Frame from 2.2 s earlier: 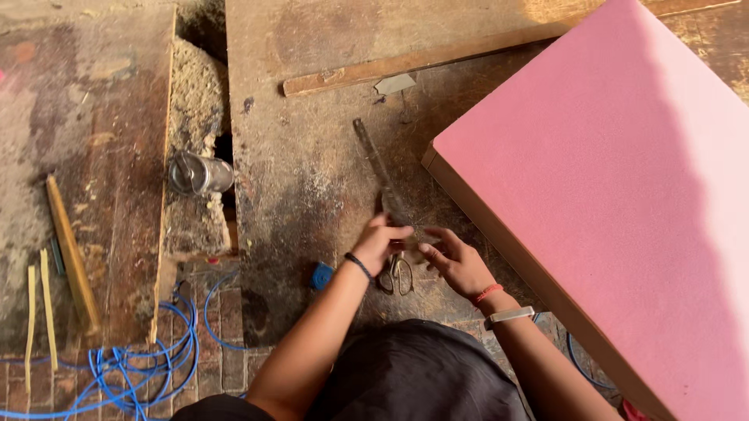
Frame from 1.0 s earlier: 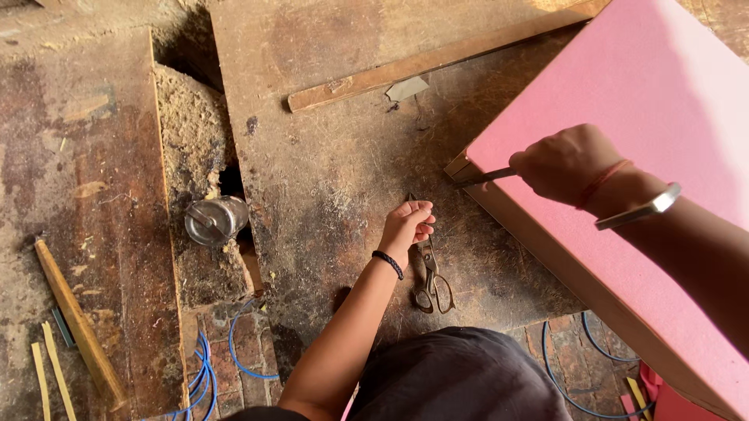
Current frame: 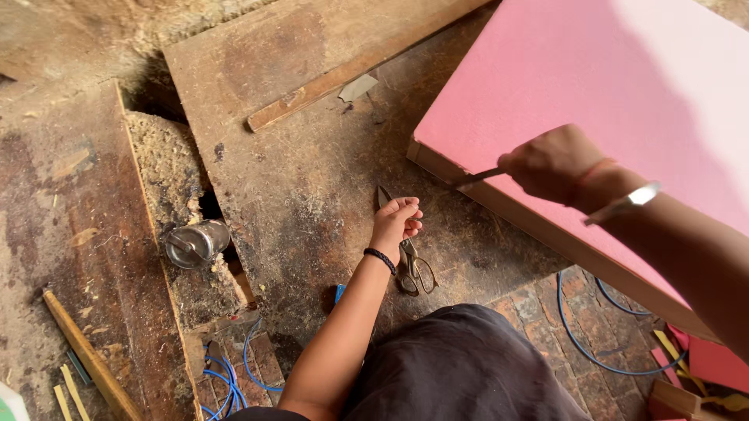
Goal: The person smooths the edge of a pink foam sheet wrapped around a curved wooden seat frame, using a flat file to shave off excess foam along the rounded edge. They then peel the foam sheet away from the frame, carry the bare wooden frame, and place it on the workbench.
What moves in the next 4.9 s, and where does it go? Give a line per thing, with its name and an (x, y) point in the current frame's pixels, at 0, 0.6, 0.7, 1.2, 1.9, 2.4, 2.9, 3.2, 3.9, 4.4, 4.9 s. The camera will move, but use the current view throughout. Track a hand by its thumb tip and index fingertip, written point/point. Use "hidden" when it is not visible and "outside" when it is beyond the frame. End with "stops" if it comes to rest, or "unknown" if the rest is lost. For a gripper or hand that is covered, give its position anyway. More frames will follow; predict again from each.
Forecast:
flat metal file blade: (486, 174) (533, 188) (535, 202) (596, 179) (364, 183) (334, 196) (350, 216) stops
large metal scissors: (407, 249) (407, 249) (407, 249) (407, 249) (387, 221) (341, 240) (359, 262) stops
wooden seat frame faced with pink foam: (609, 123) (609, 123) (609, 123) (609, 123) (609, 123) (609, 123) (609, 123) (609, 123) (609, 123) (672, 167) (646, 164)
left hand: (414, 204)/(417, 202) (432, 211)/(436, 209) (439, 208)/(443, 207) (470, 172)/(467, 186) (411, 250)/(400, 222) (371, 245)/(350, 227) (505, 208)/(492, 171) (614, 311)/(624, 256) (707, 361)/outside (681, 349)/(729, 300) (631, 316)/(601, 287)
right hand: (518, 154)/(542, 167) (557, 182)/(560, 188) (557, 194)/(561, 201) (653, 228)/(651, 219) (442, 270)/(421, 233) (490, 250)/(476, 241) (534, 276)/(524, 265) (614, 343)/(604, 328) (744, 382)/outside (737, 352)/outside (744, 366)/outside

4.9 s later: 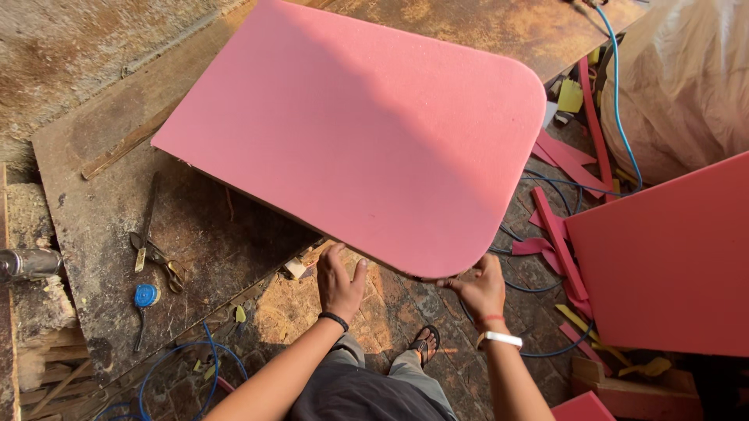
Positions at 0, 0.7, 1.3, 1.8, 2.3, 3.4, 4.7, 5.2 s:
wooden seat frame faced with pink foam: (357, 140) (294, 127) (365, 21) outside (411, 21) (403, 55) outside outside
left hand: (364, 261)/(341, 243) (321, 235)/(334, 229) (329, 108)/(332, 64) (417, 193)/(428, 184) (522, 126)/(554, 67) (531, 175)/(539, 98) outside outside
right hand: (436, 281)/(466, 259) (406, 256)/(444, 249) (521, 93)/(518, 121) (561, 73)/(545, 101) (522, 159)/(514, 166) (499, 214)/(499, 189) outside outside

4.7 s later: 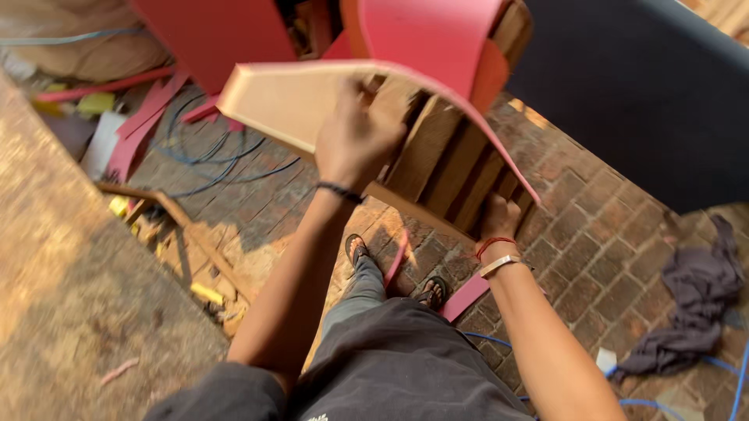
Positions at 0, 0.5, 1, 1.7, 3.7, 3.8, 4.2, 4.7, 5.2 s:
wooden seat frame faced with pink foam: (392, 146) (553, 250) (567, 222) (573, 196) (516, 217) stops
loose pink foam sheet: (427, 41) (427, 41) (427, 41) (427, 41) hidden (616, 258) (569, 218) (636, 255) (622, 241)
left hand: (393, 118)/(363, 87) (460, 183)/(451, 186) (447, 203)/(447, 209) (379, 163)/(383, 167) (409, 107)/(422, 101) (414, 116)/(427, 111) (451, 164)/(443, 167) (589, 116)/(601, 115) (524, 147)/(528, 152)
right hand: (491, 191)/(486, 185) (578, 242)/(591, 247) (586, 205)/(621, 201) (577, 173)/(616, 165) unknown

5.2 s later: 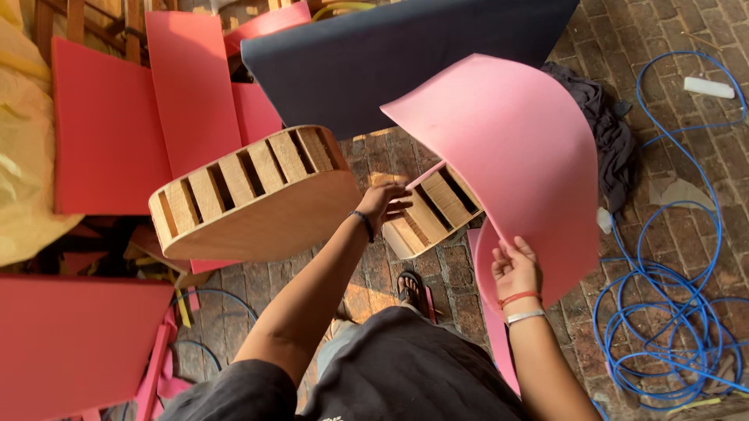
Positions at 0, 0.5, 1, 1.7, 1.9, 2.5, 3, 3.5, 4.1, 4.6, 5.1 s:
loose pink foam sheet: (521, 158) (499, 143) stops
bare wooden seat frame: (258, 199) (258, 199) (258, 199) (258, 199) (254, 191) (254, 196) (220, 231) (203, 271) (153, 326) (180, 335) (158, 338)
left hand: (401, 185)/(406, 182) (302, 242)/(309, 236) (217, 265)/(222, 256) (207, 214)/(204, 215) (215, 214)/(197, 210) (208, 218)/(180, 218) (175, 282)/(143, 292) (169, 335)/(150, 345) (141, 392)/(129, 406) (126, 401)/outside (104, 387)/(103, 408)
right hand: (510, 247)/(517, 239) (413, 205)/(407, 208) (336, 207)/(332, 210) (318, 144)/(318, 143) (315, 153)/(321, 146) (314, 156)/(333, 158) (250, 180)/(273, 173) (212, 227)/(242, 210) (144, 309)/(155, 285) (197, 321)/(204, 322) (150, 311)/(154, 310)

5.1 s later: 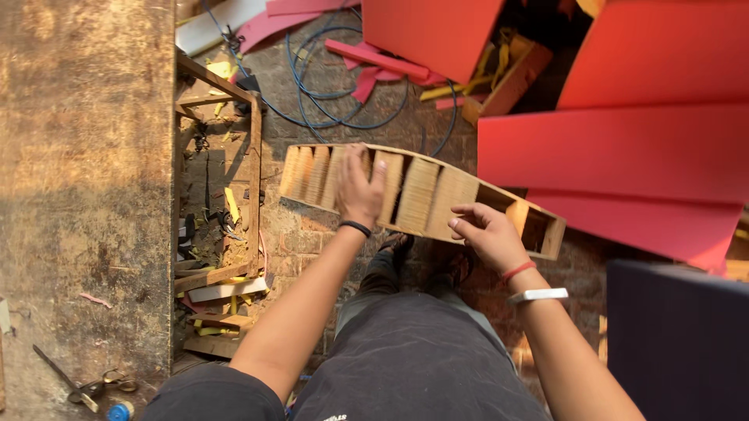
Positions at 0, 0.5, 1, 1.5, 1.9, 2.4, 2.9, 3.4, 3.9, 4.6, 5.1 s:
bare wooden seat frame: (419, 196) (409, 191) (438, 184) (462, 191) (431, 192) (414, 204) (386, 222) (384, 168) (336, 157) stops
left hand: (382, 159)/(362, 145) (429, 178)/(381, 140) (468, 157)/(444, 104) (497, 166)/(522, 104) (439, 174)/(493, 152) (387, 254)/(410, 202) (344, 254)/(362, 199) (347, 211)/(352, 155) (311, 194)/(294, 150) (305, 193)/(293, 158) (278, 173)/(246, 165)
right hand: (453, 221)/(451, 211) (436, 224)/(448, 187) (470, 298)/(482, 282) (486, 371)/(490, 354) (481, 366)/(483, 351) (453, 302)/(484, 288) (427, 246)/(484, 240) (426, 165)/(476, 145) (356, 156)/(389, 120) (371, 167)/(410, 115) (373, 166)/(427, 120)

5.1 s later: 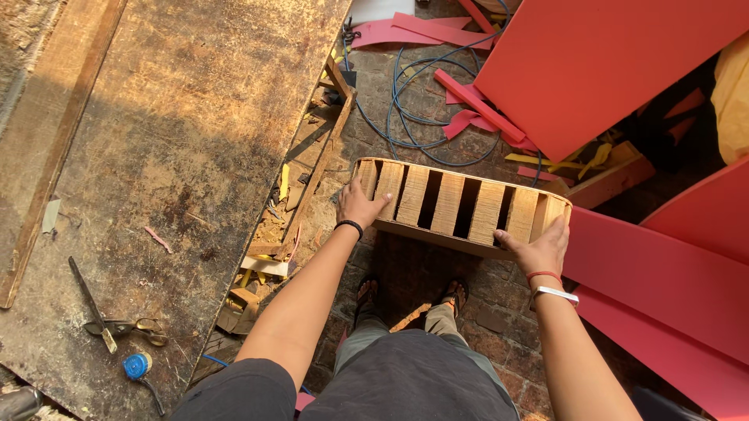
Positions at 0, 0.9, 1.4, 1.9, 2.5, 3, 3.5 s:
bare wooden seat frame: (459, 208) (443, 246) (455, 249) (505, 191) (363, 111) (283, 103) (212, 84)
left hand: (390, 196)/(357, 174) (364, 209)/(336, 200) (371, 189)/(362, 197) (425, 70)/(401, 80) (120, 123)/(148, 131) (97, 202)/(125, 194) (116, 210)/(133, 210)
right hand: (496, 232)/(566, 211) (557, 232)/(555, 254) (574, 248)/(552, 249) (601, 225)/(573, 224) (550, 195)/(521, 186) (471, 199)/(479, 168) (290, 196)/(306, 194)

